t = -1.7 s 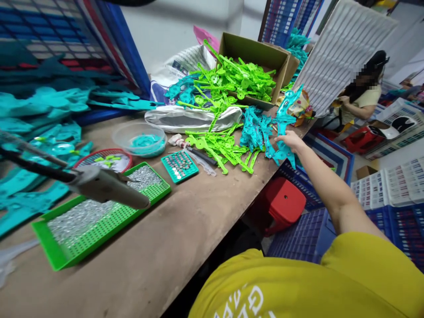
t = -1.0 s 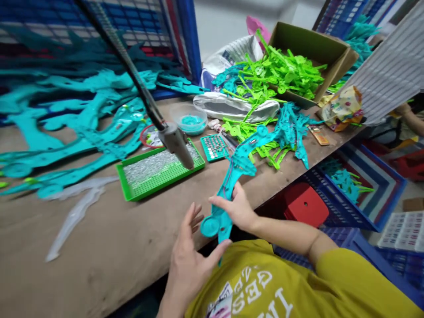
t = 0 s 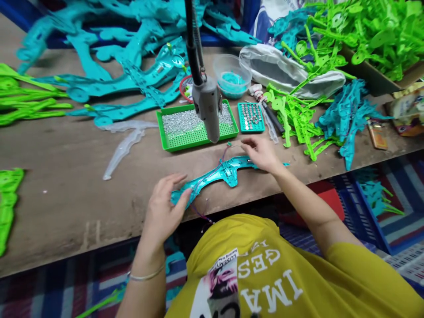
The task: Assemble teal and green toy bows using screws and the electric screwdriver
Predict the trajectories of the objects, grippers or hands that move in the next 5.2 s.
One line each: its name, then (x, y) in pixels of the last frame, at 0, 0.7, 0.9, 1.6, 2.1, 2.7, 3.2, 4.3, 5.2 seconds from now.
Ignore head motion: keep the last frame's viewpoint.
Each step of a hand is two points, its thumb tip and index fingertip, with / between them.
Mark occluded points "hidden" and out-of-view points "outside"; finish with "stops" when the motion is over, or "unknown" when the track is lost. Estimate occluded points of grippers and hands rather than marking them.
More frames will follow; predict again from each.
teal toy bow half with wires: (224, 172) (231, 164) (230, 163) (213, 176) (229, 180) (224, 172) stops
left hand: (189, 189)/(187, 177) (239, 165)/(240, 165) (240, 167)/(241, 169) (243, 170)/(248, 170) (229, 170)/(229, 166) (217, 226)/(213, 219) (180, 234)/(182, 234) (98, 236)/(107, 247) (194, 192)/(204, 188)
right hand: (243, 144)/(239, 144) (248, 165)/(246, 156) (244, 166)/(243, 163) (247, 169)/(250, 167) (245, 169)/(246, 163) (204, 233)/(204, 230) (185, 229)/(177, 229) (347, 128)/(347, 132) (206, 208)/(189, 185)

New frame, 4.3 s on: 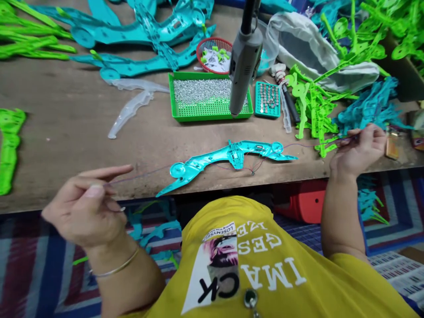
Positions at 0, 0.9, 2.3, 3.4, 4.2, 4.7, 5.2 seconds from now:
left hand: (105, 188)/(113, 199) (204, 163)/(213, 161) (228, 171)/(221, 165) (233, 155)/(233, 157) (230, 164)/(226, 162) (225, 159)/(225, 161) (210, 163)/(211, 164)
right hand: (370, 127)/(368, 131) (212, 181)/(198, 157) (251, 146)/(251, 147) (254, 152)/(251, 155) (244, 154)/(242, 155) (239, 156)/(239, 156) (242, 157)/(235, 157)

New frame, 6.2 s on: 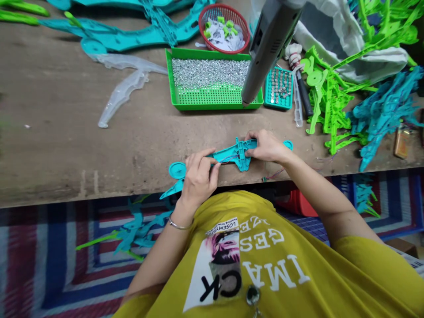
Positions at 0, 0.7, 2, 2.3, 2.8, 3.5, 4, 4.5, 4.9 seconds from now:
teal toy bow half with wires: (238, 153) (244, 150) (239, 149) (243, 147) (253, 145) stops
green plastic bow limb: outside outside outside outside (174, 162) (183, 154) (181, 155) (184, 154) (166, 150)
left hand: (218, 165)/(217, 167) (130, 166)/(117, 170) (66, 137)/(45, 123) outside (164, 164)/(186, 158) (165, 148)/(188, 152) (164, 149)/(187, 152) (170, 148)/(190, 154) (198, 176)/(189, 143)
right hand: (248, 153)/(245, 144) (255, 141)/(248, 140) (199, 143)/(184, 136) (206, 138)/(203, 135) (220, 138)/(216, 136) stops

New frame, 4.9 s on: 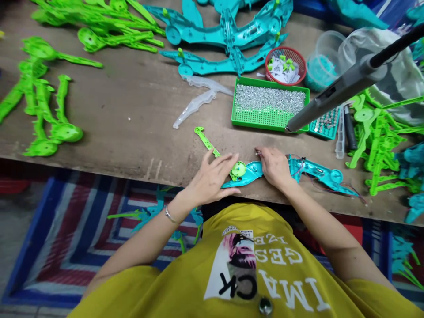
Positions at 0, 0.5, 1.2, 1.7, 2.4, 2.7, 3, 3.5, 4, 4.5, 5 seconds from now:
green plastic bow limb: (217, 155) (216, 157) (212, 157) (214, 158) (209, 159) (209, 160) (210, 162) stops
left hand: (239, 184)/(241, 154) (230, 169)/(228, 168) (222, 163)/(224, 166) (224, 172)/(214, 162) (221, 164)/(215, 154) (225, 164)/(215, 159) (224, 167)/(216, 160) (226, 167)/(215, 162) stops
right hand: (261, 154)/(256, 151) (238, 159)/(226, 146) (224, 159)/(227, 161) (223, 156)/(227, 160) (222, 161)/(223, 161) (226, 164)/(223, 162) (230, 166)/(224, 165) (225, 173)/(221, 167) (232, 174)/(231, 173) (236, 169)/(237, 171) (242, 177)/(237, 178)

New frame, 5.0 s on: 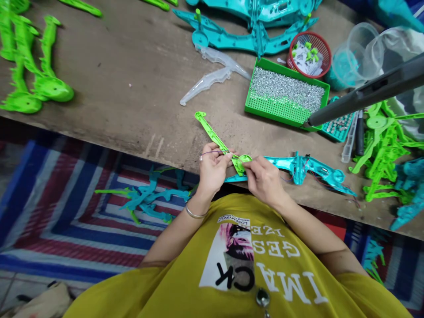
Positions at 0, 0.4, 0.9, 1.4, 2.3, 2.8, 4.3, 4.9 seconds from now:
teal toy bow half with wires: (296, 167) (299, 163) (300, 163) (301, 163) (303, 161) (306, 159) (292, 162) (296, 160)
left hand: (235, 152)/(220, 147) (227, 158)/(210, 147) (253, 184)/(252, 162) (250, 182)/(251, 161) (255, 179)/(257, 162) (259, 178)/(259, 159) (257, 179)/(259, 163) (239, 185)/(242, 177)
right hand: (248, 168)/(242, 168) (251, 165)/(246, 166) (251, 163)/(247, 165) (256, 159)/(255, 161) (266, 160)/(257, 161) (268, 160)/(262, 163) (282, 161)/(276, 161) (242, 150)/(234, 150)

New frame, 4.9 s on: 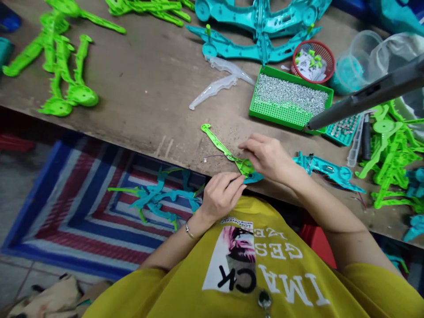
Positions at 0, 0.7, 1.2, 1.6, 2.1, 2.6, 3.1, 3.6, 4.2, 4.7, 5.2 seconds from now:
green plastic bow limb: (227, 153) (214, 144) (224, 151) (225, 150) (224, 153) (223, 150) stops
left hand: (241, 186)/(245, 178) (214, 169)/(214, 170) (213, 164)/(225, 163) (216, 163)/(227, 162) (217, 165)/(226, 164) (218, 164)/(229, 162) stops
right hand: (245, 152)/(238, 152) (217, 156)/(205, 154) (225, 141)/(217, 144) (226, 144)/(216, 144) (211, 144)/(201, 146) (219, 141)/(215, 145) (219, 139)/(214, 140) (217, 139)/(209, 139) (218, 138)/(213, 138) (218, 138)/(212, 139) (223, 148)/(212, 141)

